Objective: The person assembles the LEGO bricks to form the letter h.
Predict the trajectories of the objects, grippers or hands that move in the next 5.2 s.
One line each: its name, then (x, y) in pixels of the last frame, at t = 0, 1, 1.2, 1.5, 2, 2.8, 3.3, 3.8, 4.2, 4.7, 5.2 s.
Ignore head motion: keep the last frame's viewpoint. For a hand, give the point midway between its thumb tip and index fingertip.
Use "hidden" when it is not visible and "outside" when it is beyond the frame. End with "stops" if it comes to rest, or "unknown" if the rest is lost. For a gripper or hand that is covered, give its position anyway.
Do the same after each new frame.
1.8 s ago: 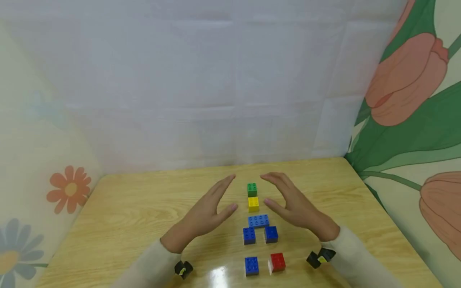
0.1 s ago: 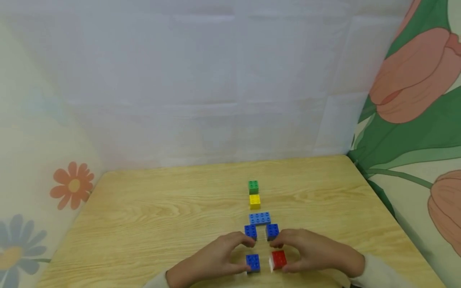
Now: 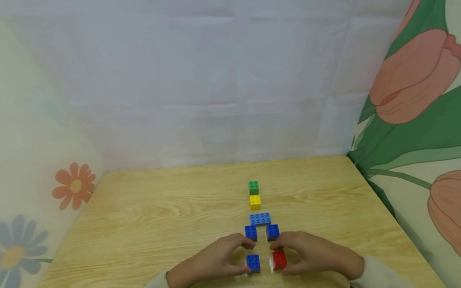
dark blue square LEGO brick: (253, 264) (253, 263) (253, 262) (252, 261) (253, 254) (254, 255) (254, 255) (254, 257) stops
red square LEGO brick: (279, 260) (278, 260) (278, 259) (277, 259) (277, 254) (265, 240) (257, 236) (257, 240) (255, 243) stops
right hand: (260, 257) (259, 257) (260, 256) (259, 256) (259, 250) (247, 237) (240, 233) (240, 238) (237, 240) (237, 244) (237, 245)

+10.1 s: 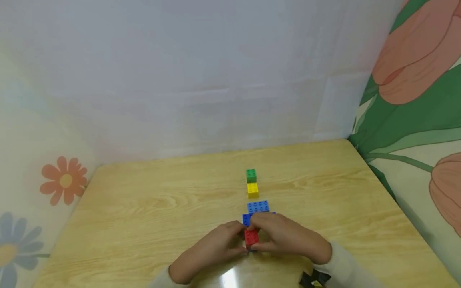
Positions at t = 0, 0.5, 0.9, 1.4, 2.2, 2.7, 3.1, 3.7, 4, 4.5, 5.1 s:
dark blue square LEGO brick: (251, 250) (251, 250) (251, 250) (251, 249) (245, 245) (229, 232) (218, 226) (210, 224) stops
red square LEGO brick: (251, 238) (251, 238) (250, 238) (251, 238) (243, 236) (227, 224) (215, 217) (208, 215) stops
dark blue square LEGO brick: (273, 213) (273, 213) (273, 213) (273, 213) (273, 213) (273, 213) (273, 213) (273, 213) (273, 213) (273, 213) (271, 224)
left hand: (235, 238) (235, 239) (236, 240) (236, 239) (226, 236) (212, 225) (201, 218) (193, 215) (195, 213) (198, 201) (221, 211)
right hand: (236, 240) (236, 240) (235, 240) (235, 240) (246, 214) (251, 215) stops

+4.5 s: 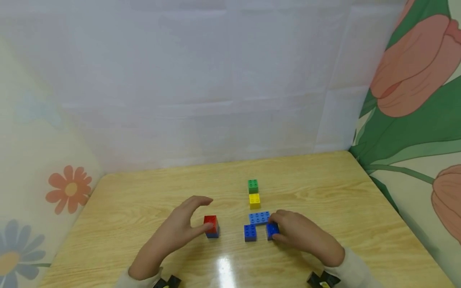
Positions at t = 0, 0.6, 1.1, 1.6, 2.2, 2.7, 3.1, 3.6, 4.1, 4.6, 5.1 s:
dark blue square LEGO brick: (250, 233) (250, 233) (250, 233) (250, 233) (250, 233) (252, 234) (251, 235) (250, 236) (253, 243) stops
dark blue square LEGO brick: (273, 231) (272, 231) (271, 231) (270, 231) (271, 232) (269, 233) (264, 233) (260, 231) (255, 233) stops
left hand: (200, 211) (223, 221) (234, 230) (234, 232) (235, 233) (234, 232) (235, 231) (235, 232) (236, 235) stops
right hand: (255, 229) (254, 229) (252, 229) (250, 226) (251, 228) (249, 228) (245, 230) (242, 228) (238, 232) stops

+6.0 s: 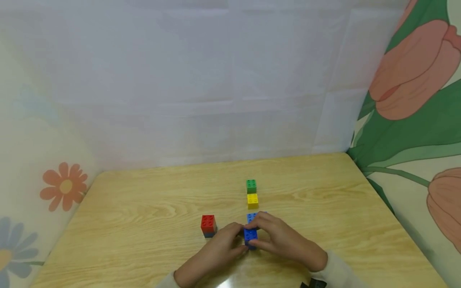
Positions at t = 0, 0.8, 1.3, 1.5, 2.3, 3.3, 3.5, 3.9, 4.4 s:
right hand: (232, 234) (232, 234) (232, 235) (232, 235) (239, 216) (246, 215) stops

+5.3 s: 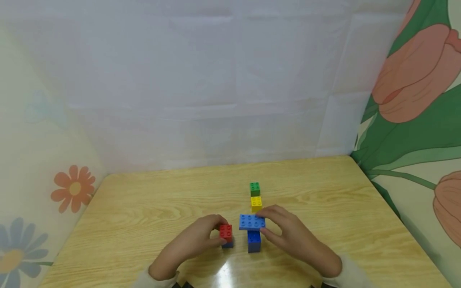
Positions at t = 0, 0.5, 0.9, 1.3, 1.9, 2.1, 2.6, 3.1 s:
dark blue square LEGO brick: (228, 245) (233, 248) (235, 250) (236, 250) (217, 239) (218, 242) (234, 252) (235, 256)
red square LEGO brick: (225, 233) (230, 237) (235, 244) (236, 245) (227, 237) (228, 240) (233, 245) (234, 250)
light blue 2x4 LEGO piece: (252, 222) (245, 230) (242, 233) (242, 234) (241, 233) (241, 234) (243, 235) (239, 239)
left hand: (214, 231) (219, 235) (222, 237) (223, 237) (217, 235) (219, 240) (221, 239) (223, 245)
right hand: (242, 221) (234, 229) (233, 231) (232, 231) (232, 231) (232, 233) (233, 235) (230, 240)

